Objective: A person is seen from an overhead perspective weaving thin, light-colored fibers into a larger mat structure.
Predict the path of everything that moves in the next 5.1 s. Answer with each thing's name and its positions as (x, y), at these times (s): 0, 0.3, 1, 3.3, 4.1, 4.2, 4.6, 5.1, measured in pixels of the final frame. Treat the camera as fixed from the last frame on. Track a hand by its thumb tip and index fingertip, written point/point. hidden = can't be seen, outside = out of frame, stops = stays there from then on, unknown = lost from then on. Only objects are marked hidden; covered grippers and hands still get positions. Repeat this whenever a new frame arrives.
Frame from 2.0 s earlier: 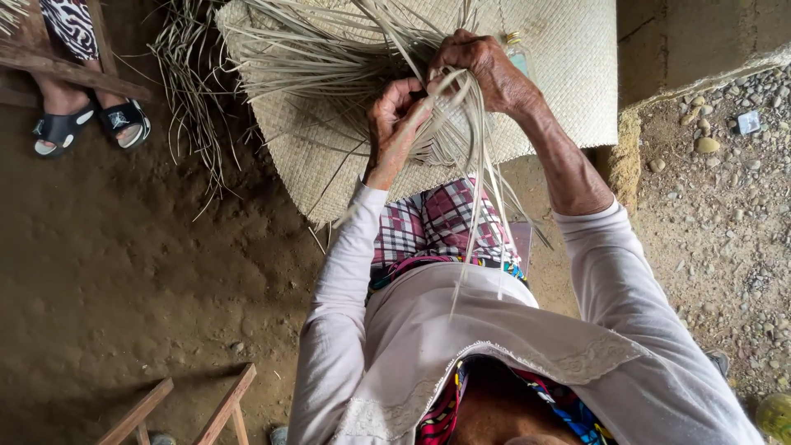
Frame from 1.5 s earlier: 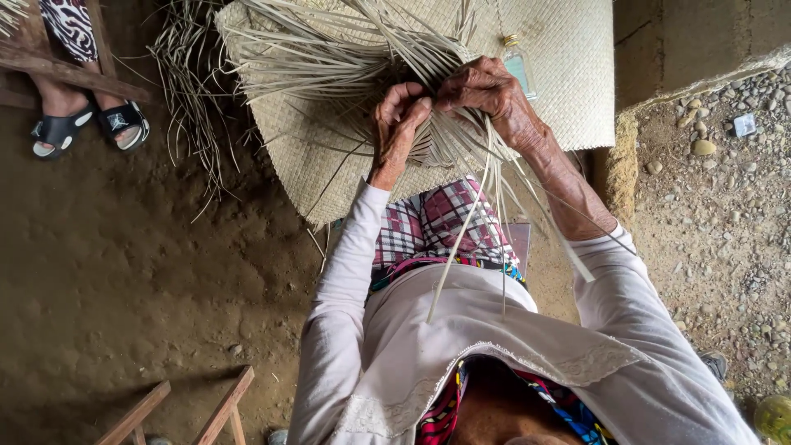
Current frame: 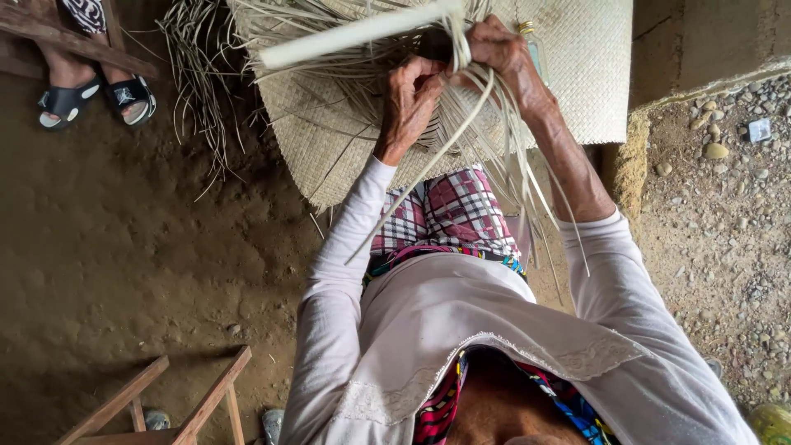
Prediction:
left hand: (448, 74)/(443, 74) (446, 73)/(444, 71) (451, 67)/(446, 72) (472, 48)/(453, 36) (473, 53)/(462, 53) (465, 52)/(463, 48) (472, 51)/(459, 41) (480, 42)/(463, 47)
right hand: (449, 71)/(456, 67) (475, 73)/(451, 76) (517, 45)/(472, 38) (488, 25)/(474, 46) (472, 42)/(475, 46) (473, 49)/(479, 52) (483, 32)/(478, 36) (489, 45)/(489, 42)

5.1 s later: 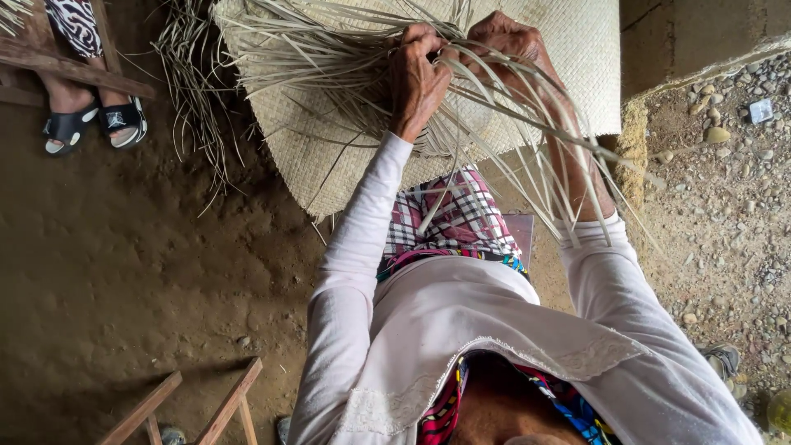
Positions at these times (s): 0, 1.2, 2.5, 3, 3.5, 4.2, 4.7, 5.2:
left hand: (461, 48)/(445, 54) (451, 52)/(450, 37) (472, 42)/(451, 45) (471, 37)/(456, 35) (400, 9)/(384, 18) (495, 95)/(486, 72) (494, 95)/(492, 76) (498, 98)/(481, 57)
right hand: (468, 52)/(466, 49) (457, 47)/(456, 42) (483, 41)/(477, 54) (485, 44)/(484, 62) (557, 100)/(501, 156) (523, 62)/(515, 68) (460, 35)/(459, 41) (473, 31)/(474, 44)

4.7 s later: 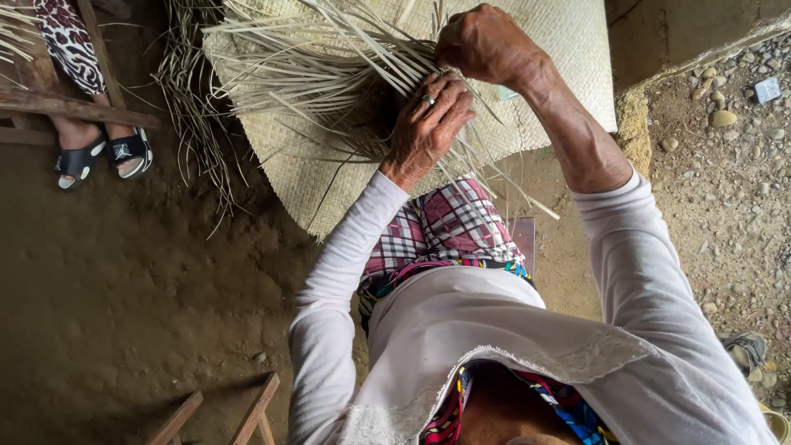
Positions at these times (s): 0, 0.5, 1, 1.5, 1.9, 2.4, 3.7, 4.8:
left hand: (476, 108)/(471, 91) (480, 111)/(460, 72) (485, 116)/(458, 73) (479, 115)/(459, 84) (466, 88)/(468, 69) (447, 57)/(440, 58) (406, 107)/(401, 94) (403, 108)/(398, 91)
right hand: (438, 51)/(438, 56) (452, 46)/(454, 58) (439, 52)/(448, 65) (427, 91)/(411, 80) (488, 79)/(467, 74) (470, 92)/(464, 91) (461, 95)/(458, 80) (450, 69)/(457, 38)

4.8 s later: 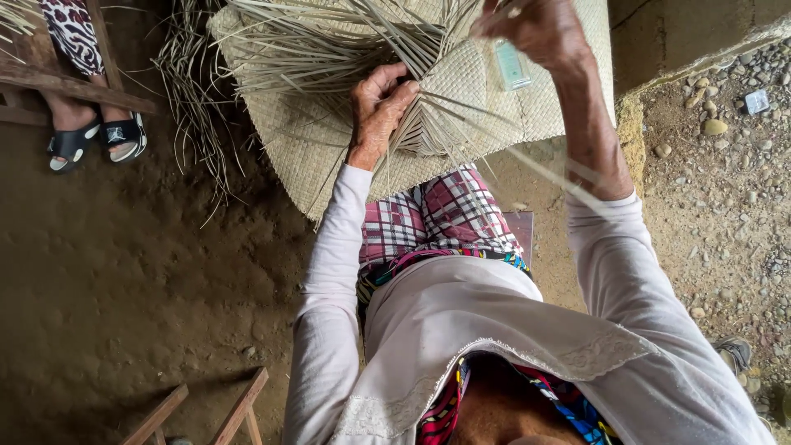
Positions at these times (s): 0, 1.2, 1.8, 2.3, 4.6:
partly woven straw piece with loose fibers: (430, 99) (420, 97) (419, 95) (422, 88) (407, 92)
left hand: (414, 85)/(409, 69) (412, 84)/(407, 68) (414, 92)/(393, 68) (409, 80)/(389, 38) (406, 79)/(397, 69)
right hand: (463, 46)/(472, 13) (424, 96)/(418, 89) (427, 55)/(418, 49) (429, 58)/(400, 31) (412, 49)/(405, 53)

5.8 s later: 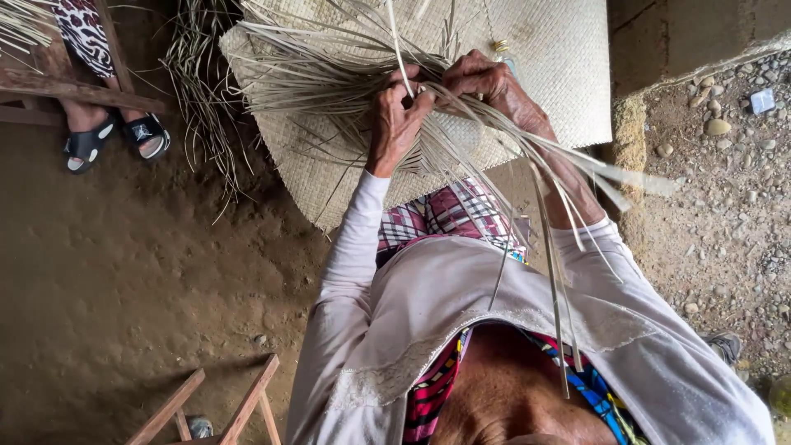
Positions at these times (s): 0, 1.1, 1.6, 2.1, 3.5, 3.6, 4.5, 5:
left hand: (426, 93)/(421, 82) (437, 93)/(417, 75) (442, 86)/(419, 73) (445, 94)/(438, 67) (434, 84)/(425, 69) (447, 83)/(429, 73) (450, 85)/(431, 63) (456, 73)/(431, 57)
right hand: (461, 104)/(438, 99) (432, 73)/(432, 75) (439, 68)/(439, 74) (464, 82)/(463, 65) (452, 85)/(449, 83) (454, 83)/(456, 82) (456, 62)/(452, 65) (477, 53)/(462, 58)

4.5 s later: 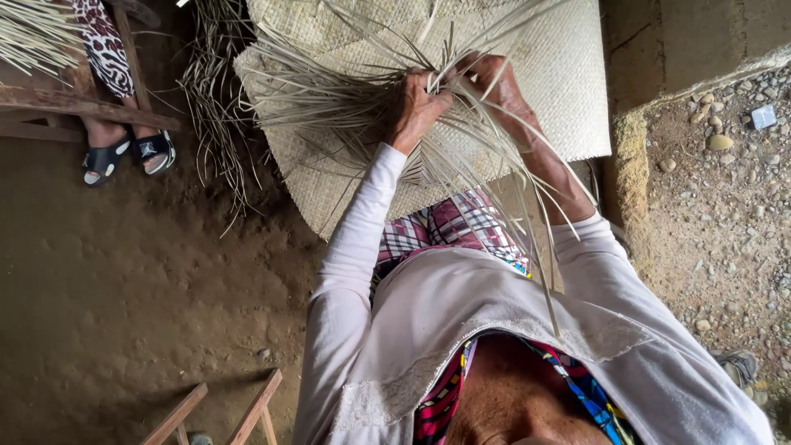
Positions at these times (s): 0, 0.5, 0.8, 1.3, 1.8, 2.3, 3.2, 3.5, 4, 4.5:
partly woven straw piece with loose fibers: (439, 126) (433, 125) (431, 124) (429, 125) (434, 123) (428, 122) (424, 126) (419, 124) stops
left hand: (450, 99)/(431, 78) (454, 87)/(430, 72) (453, 85)/(443, 79) (396, 62)/(381, 64) (460, 104)/(453, 69) (477, 126)/(467, 100) (464, 144)/(462, 104) (473, 135)/(456, 95) (476, 139)/(457, 98) (482, 140)/(458, 98)
right hand: (453, 76)/(450, 79) (472, 67)/(459, 72) (489, 76)/(473, 67) (498, 154)/(475, 154) (489, 174)/(463, 164) (762, 145)/(701, 211) (441, 80)/(447, 87) (439, 76)/(444, 83) (445, 82)/(454, 87) (446, 81)/(454, 90)

